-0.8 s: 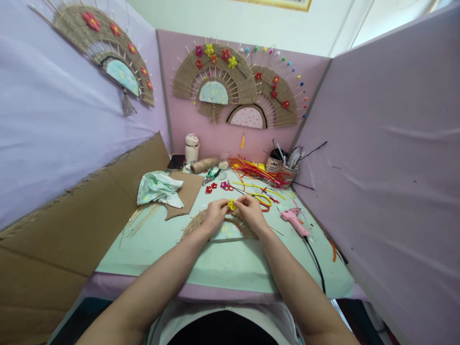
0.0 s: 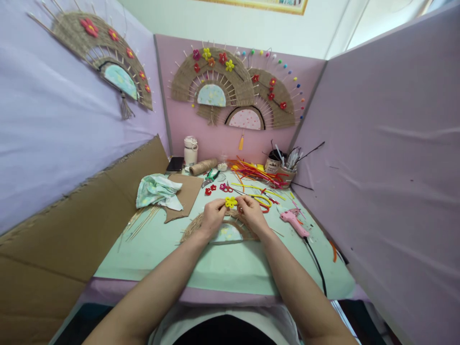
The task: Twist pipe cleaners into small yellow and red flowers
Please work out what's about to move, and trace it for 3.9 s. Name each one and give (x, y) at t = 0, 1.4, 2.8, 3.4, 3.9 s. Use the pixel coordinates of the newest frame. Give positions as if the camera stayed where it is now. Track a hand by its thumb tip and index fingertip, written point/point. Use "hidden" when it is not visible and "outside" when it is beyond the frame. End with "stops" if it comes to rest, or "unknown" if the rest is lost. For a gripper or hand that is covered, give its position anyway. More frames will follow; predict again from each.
right hand: (237, 197)/(235, 200) (233, 205)/(229, 200) stops

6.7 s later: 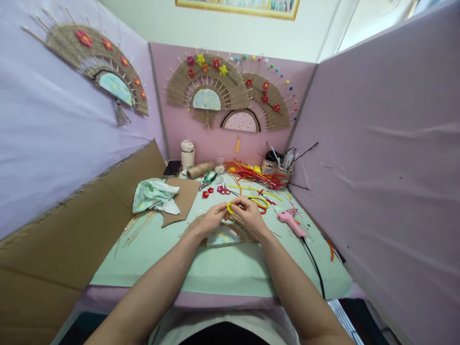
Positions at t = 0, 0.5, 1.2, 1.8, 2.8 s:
yellow pipe cleaner flower: (230, 207) (229, 204) (230, 207) (228, 202) (235, 189)
right hand: (231, 205)/(230, 206) (237, 198)/(231, 198) (232, 206)/(232, 205) (236, 200)/(235, 198) (238, 188)/(236, 190)

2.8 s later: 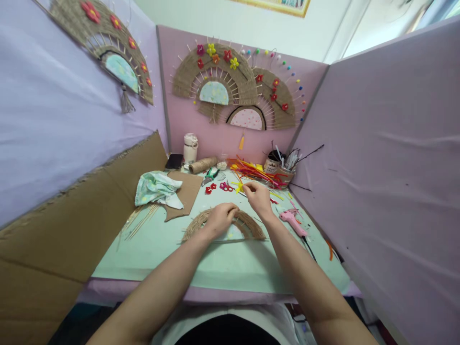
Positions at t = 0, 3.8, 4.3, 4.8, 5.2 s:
yellow pipe cleaner flower: (239, 187) (207, 194) stops
right hand: (245, 186)/(242, 188) (284, 175)/(286, 179) (300, 179)/(297, 181) (292, 193)/(292, 194) (285, 189)/(287, 191)

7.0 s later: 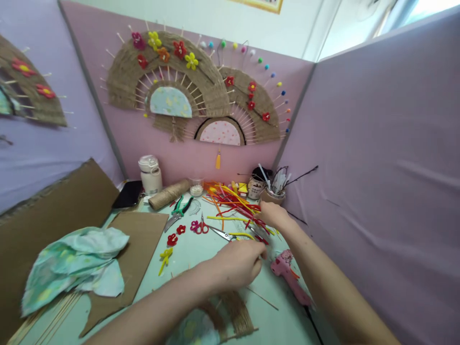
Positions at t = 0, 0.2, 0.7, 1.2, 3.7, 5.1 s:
left hand: (259, 261)/(266, 262) (257, 245)/(260, 248) (253, 204)/(256, 203) (241, 208)/(248, 197) (208, 186)/(206, 159) (203, 188)/(191, 170)
right hand: (255, 215)/(261, 210) (267, 207)/(276, 197) (274, 206)/(277, 199) (273, 206)/(280, 196) (198, 176)/(193, 173) (199, 172)/(199, 173)

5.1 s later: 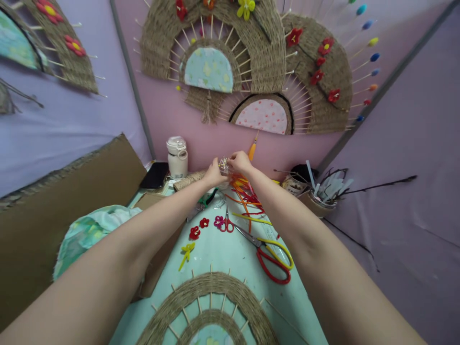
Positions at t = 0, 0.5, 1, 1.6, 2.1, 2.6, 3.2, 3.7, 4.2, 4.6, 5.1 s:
bunch of white flower stamens: (225, 166) (226, 164) (225, 165) (228, 164) (232, 166) (236, 202) (224, 208) (224, 206) (222, 206) (224, 206) (226, 206)
left hand: (231, 179)/(219, 156) (213, 162)/(219, 155) (222, 162)/(229, 156) (216, 155)/(216, 149) (219, 164)/(216, 160) (225, 202)/(222, 198) (221, 212)/(220, 208) (224, 203)/(221, 199) (222, 208)/(221, 200) (221, 211)/(223, 202) (223, 207)/(225, 200)
right hand: (228, 160)/(228, 162) (229, 158)/(229, 161) (228, 159)/(227, 161) (231, 159)/(231, 162) (236, 161)/(237, 164) (236, 197)/(239, 200) (245, 218)/(247, 216) (232, 205)/(231, 205) (224, 204)/(223, 206) (228, 206)/(226, 208) (231, 201)/(230, 207)

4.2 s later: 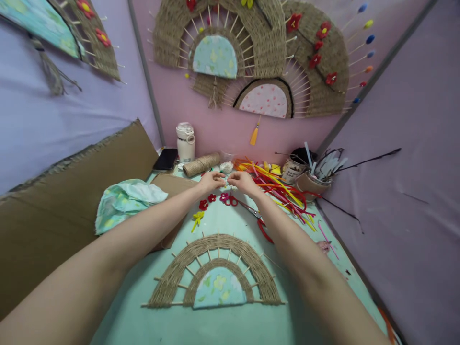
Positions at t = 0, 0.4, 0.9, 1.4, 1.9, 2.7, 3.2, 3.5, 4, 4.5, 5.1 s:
right hand: (228, 181)/(227, 182) (232, 183)/(230, 185) (234, 178)/(234, 183) (233, 176)/(231, 176) (228, 182)/(229, 186) (240, 173)/(240, 178) (229, 181)/(227, 182) (227, 180)/(225, 182) (229, 180)/(226, 183) (230, 182)/(228, 184) (235, 176)/(235, 179)

